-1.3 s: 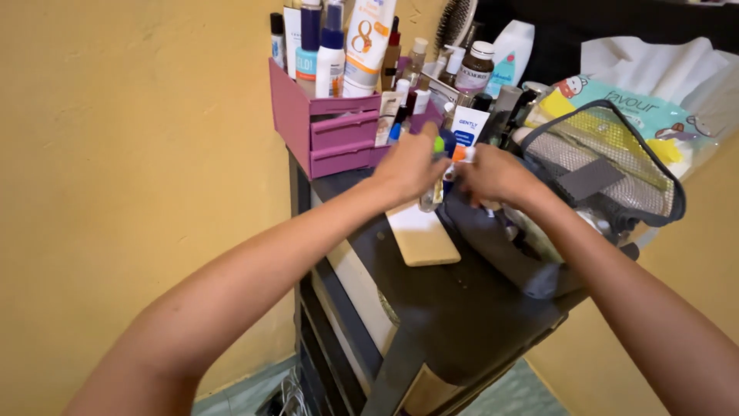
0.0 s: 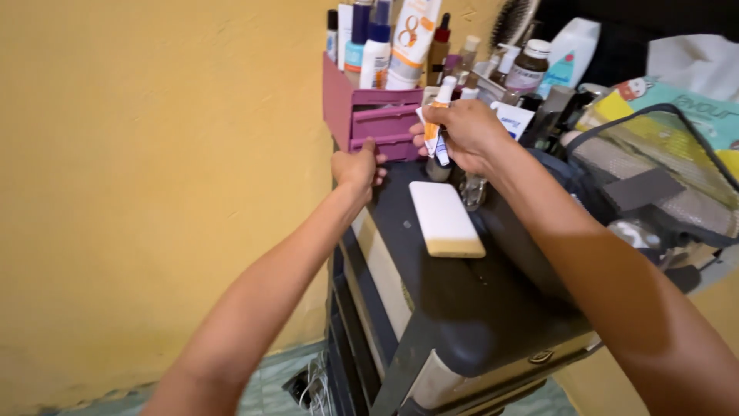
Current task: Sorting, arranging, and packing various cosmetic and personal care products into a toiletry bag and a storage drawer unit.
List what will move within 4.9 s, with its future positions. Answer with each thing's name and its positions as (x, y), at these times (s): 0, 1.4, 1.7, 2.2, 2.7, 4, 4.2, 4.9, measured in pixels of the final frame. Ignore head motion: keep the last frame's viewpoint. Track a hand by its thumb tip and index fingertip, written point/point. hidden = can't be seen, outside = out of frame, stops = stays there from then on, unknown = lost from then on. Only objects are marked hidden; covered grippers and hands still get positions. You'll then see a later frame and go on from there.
small orange and white tubes: (436, 122) (403, 141) (386, 151) (388, 161) (397, 161) stops
pink organizer drawer: (385, 148) (392, 170) stops
slim white tube with tan cap: hidden hidden hidden hidden hidden (538, 227) (538, 227) (547, 207)
left hand: (371, 138)/(376, 155) (386, 175)/(391, 188) (376, 160)/(382, 196) (382, 153)/(369, 160) (406, 129)/(392, 117) (523, 214)/(517, 211) (505, 213)/(508, 206) (543, 181)/(531, 176)
right hand: (427, 108)/(419, 117) (390, 136)/(391, 141) (382, 156)/(392, 159) (391, 171)/(405, 161) (421, 126)/(418, 121) (548, 216)/(554, 192) (554, 215)/(564, 193) (559, 208)/(569, 196)

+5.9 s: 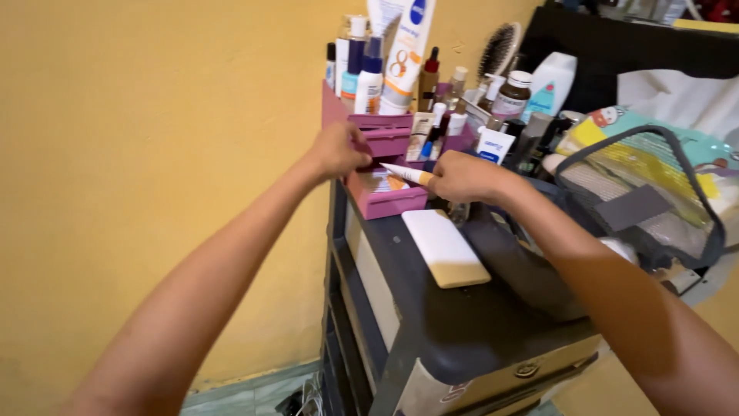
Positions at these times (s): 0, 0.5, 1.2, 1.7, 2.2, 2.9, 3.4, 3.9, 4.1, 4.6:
slim white tube with tan cap: (410, 174) (370, 175) (357, 181) (347, 185) (347, 185) (347, 185) hidden hidden hidden hidden
pale pink bottle: hidden hidden hidden hidden hidden (553, 219) (526, 98) (496, 76) (509, 49) (478, 78)
left hand: (367, 158)/(360, 143) (365, 179)/(358, 185) (464, 137)/(450, 130) (502, 266)/(554, 252) (496, 257)/(523, 248) (527, 229)/(555, 186) (518, 115)/(521, 71) (519, 59)/(510, 38) (529, 48)/(516, 29) (476, 60)/(462, 45)
right hand: (426, 181)/(439, 191) (375, 184)/(393, 172) (462, 128)/(462, 138) (558, 239)/(553, 243) (538, 280)/(532, 261) (558, 209)/(550, 201) (553, 91)/(547, 86) (504, 82)/(509, 67) (500, 72)/(506, 42) (472, 86)/(475, 63)

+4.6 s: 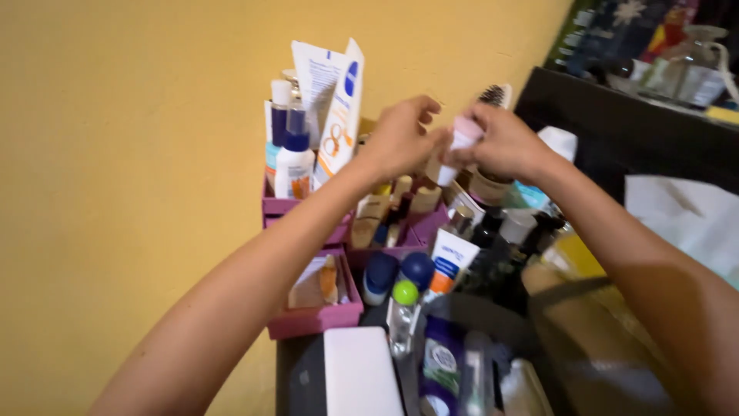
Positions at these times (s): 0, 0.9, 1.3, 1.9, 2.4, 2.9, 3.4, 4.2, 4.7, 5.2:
pale pink bottle: (458, 149) (428, 194) (429, 202) (430, 207) (430, 208) (432, 204) (437, 141) (431, 154) (425, 154) hidden
left hand: (453, 130)/(437, 106) (425, 186)/(420, 171) (424, 177)/(418, 166) (423, 179)/(421, 166) (420, 176)/(414, 160) (424, 175)/(418, 158) (428, 161)/(422, 154) (431, 165)/(427, 157) (422, 168)/(422, 167) (419, 167)/(421, 167)
right hand: (448, 160)/(456, 128) (432, 197)/(430, 183) (423, 208)/(434, 200) (421, 209)/(437, 202) (422, 207)/(433, 199) (437, 210)/(439, 190) (429, 155)/(436, 132) (435, 162)/(424, 148) (432, 163)/(423, 149) (429, 171)/(424, 157)

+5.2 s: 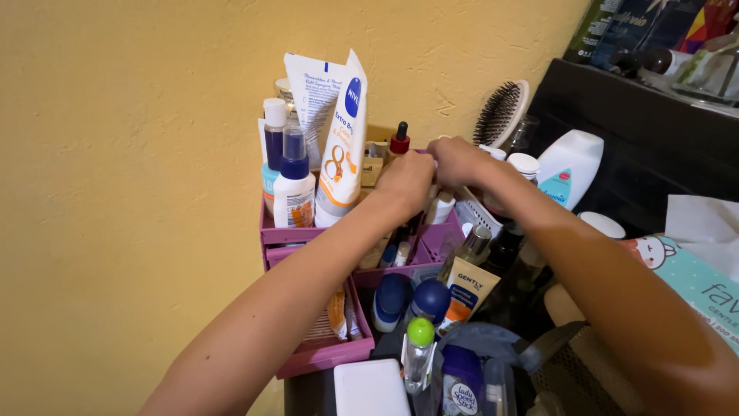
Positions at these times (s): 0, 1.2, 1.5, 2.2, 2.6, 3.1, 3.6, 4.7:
black tube with beige cap: hidden hidden hidden hidden hidden hidden outside (484, 167)
purple deodorant stick: (462, 386) (462, 386) (462, 386) hidden hidden (475, 405) (477, 398) (460, 383)
gray toiletry bag with mesh lid: (537, 379) (537, 379) (537, 379) (526, 389) (515, 384) (528, 400) outside outside
left hand: (423, 175)/(426, 175) (482, 203)/(476, 169) (480, 371)/(488, 339) outside/(505, 350) outside outside outside (476, 187)/(466, 180)
right hand: (435, 178)/(429, 162) (494, 188)/(507, 163) (539, 340)/(539, 333) outside outside outside outside (487, 151)/(503, 112)

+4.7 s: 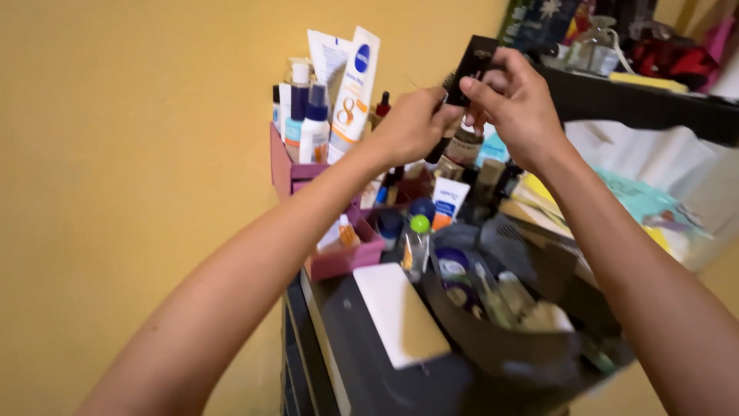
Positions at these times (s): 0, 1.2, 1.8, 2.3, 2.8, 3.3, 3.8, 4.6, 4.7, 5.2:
black tube with beige cap: (464, 90) (419, 142) (408, 161) (403, 155) (398, 150) stops
purple deodorant stick: (457, 278) (457, 278) (457, 278) (457, 278) (463, 254) (470, 229) (466, 201) (453, 104) (451, 110) (440, 119)
left hand: (459, 109)/(450, 110) (400, 161)/(400, 153) (398, 177)/(399, 160) (410, 139)/(411, 118) (443, 292)/(469, 271) (469, 246)/(476, 221) (475, 202)/(472, 179) (415, 121)/(399, 93) (409, 126)/(399, 99) (405, 147)/(408, 134)
right hand: (466, 80)/(470, 61) (418, 134)/(424, 129) (409, 148)/(401, 141) (442, 121)/(435, 110) (493, 259)/(491, 264) (481, 294)/(490, 279) (459, 290)/(480, 277) (463, 100)/(472, 77) (455, 106)/(466, 82) (440, 114)/(457, 94)

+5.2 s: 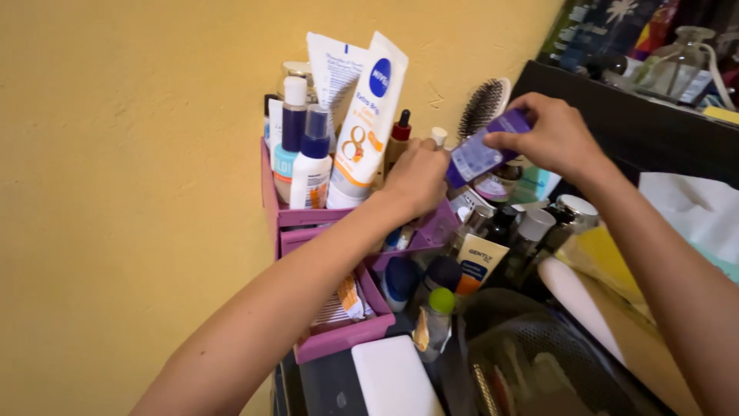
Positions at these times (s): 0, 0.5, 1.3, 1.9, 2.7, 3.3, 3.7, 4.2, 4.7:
purple deodorant stick: (486, 149) (462, 180) (440, 209) (453, 213) stops
roll-on deodorant with dark blue cap: (398, 283) (398, 283) (398, 283) (403, 276) (439, 206) (436, 219) (426, 224) (432, 233) (432, 233)
left hand: (437, 181)/(441, 165) (432, 174)/(436, 163) (430, 184)/(435, 170) (411, 264)/(408, 243) (428, 225)/(448, 181) (431, 240)/(432, 211) (419, 229)/(430, 210) (450, 185)/(462, 168) (491, 324)/(493, 311)
right hand: (488, 144)/(510, 118) (462, 174)/(479, 157) (441, 208)/(448, 184) (456, 188)/(469, 167) (466, 175)/(463, 170) (470, 191)/(461, 180) (478, 192)/(468, 184) (503, 175)/(496, 163) (542, 291)/(541, 284)

